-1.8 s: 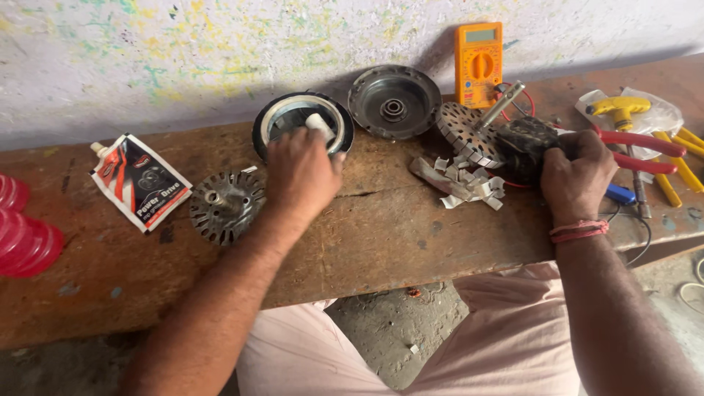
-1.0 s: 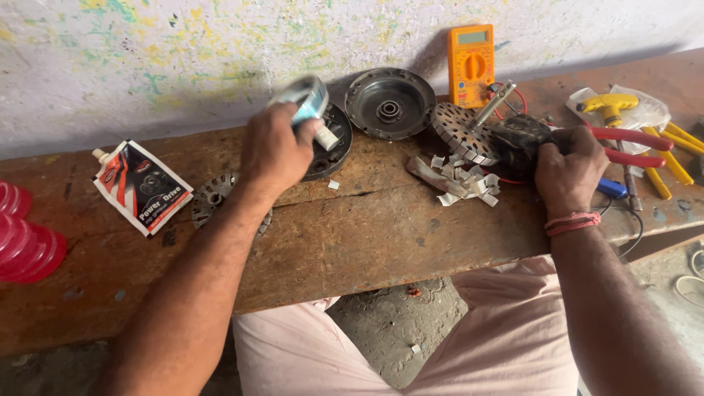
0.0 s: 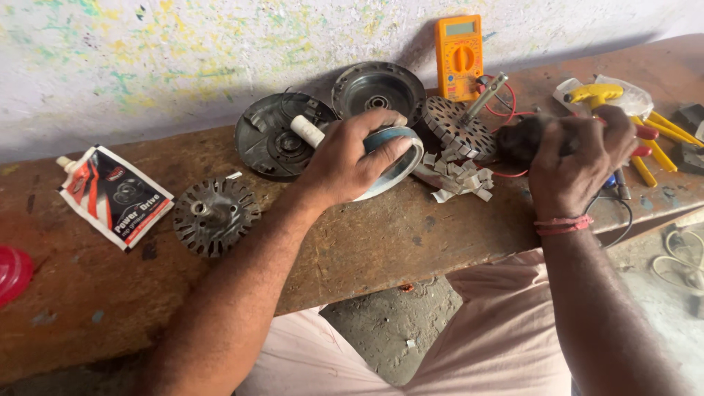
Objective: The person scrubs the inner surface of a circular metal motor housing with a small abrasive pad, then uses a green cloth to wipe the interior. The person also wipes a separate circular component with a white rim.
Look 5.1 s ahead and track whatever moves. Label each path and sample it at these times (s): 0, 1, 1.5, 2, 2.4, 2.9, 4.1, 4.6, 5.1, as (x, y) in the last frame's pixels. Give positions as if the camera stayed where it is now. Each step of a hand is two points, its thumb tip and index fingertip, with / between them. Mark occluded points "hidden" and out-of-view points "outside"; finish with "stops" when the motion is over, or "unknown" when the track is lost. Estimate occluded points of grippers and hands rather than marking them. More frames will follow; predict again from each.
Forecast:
small green-backed abrasive pad: (430, 176) (426, 166) (387, 198) (378, 181) (386, 183) (385, 182) hidden hidden hidden
dirty black crumpled rag: (531, 142) (528, 162) stops
left hand: (410, 144)/(405, 121) (390, 134)/(386, 124) (384, 125)/(379, 116) (383, 123)/(381, 117) (384, 124)/(380, 116) (382, 127)/(377, 118) (383, 127)/(379, 121) stops
right hand: (560, 131)/(566, 132) (443, 167)/(441, 160) (390, 197)/(396, 179) (395, 186)/(389, 180) (398, 191)/(394, 182) (401, 183)/(403, 181) (366, 198)/(356, 183) (366, 201)/(357, 193) (365, 203)/(361, 200)

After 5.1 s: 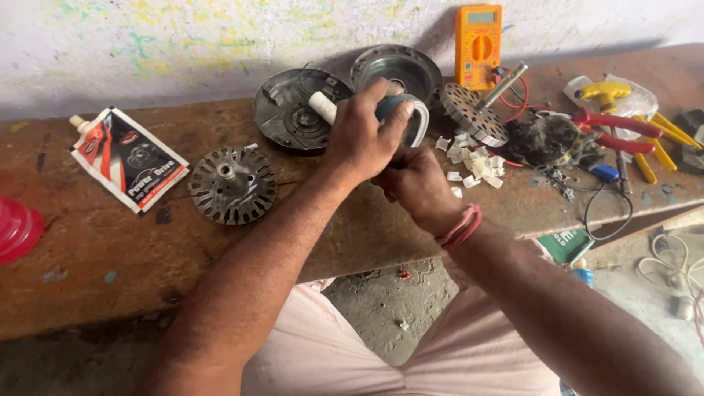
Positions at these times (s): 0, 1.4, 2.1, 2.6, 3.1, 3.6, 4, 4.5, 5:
right hand: (377, 182)/(372, 179) (423, 175)/(414, 163) (409, 174)/(394, 160) (411, 176)/(405, 162) (415, 182)/(398, 161) (398, 185)/(384, 169) (379, 181)/(374, 178) (380, 185)/(372, 177) (387, 180)/(378, 172)

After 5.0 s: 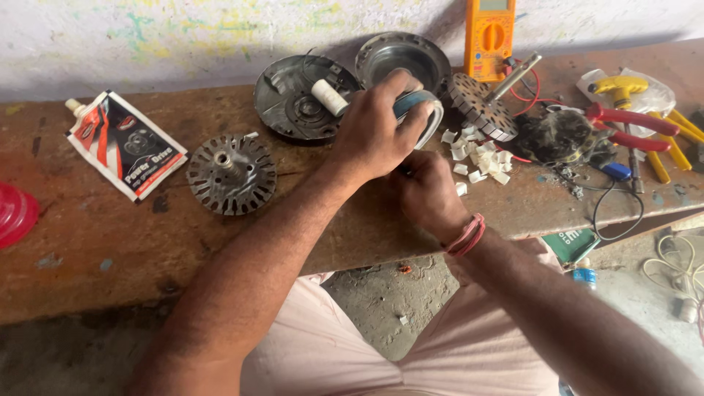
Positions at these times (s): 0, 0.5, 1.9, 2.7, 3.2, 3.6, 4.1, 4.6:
right hand: (391, 172)/(382, 163) (397, 176)/(384, 169) (410, 178)/(401, 161) (393, 177)/(382, 163) (386, 174)/(378, 168) (395, 173)/(386, 165) (398, 178)/(389, 165) (411, 170)/(399, 155)

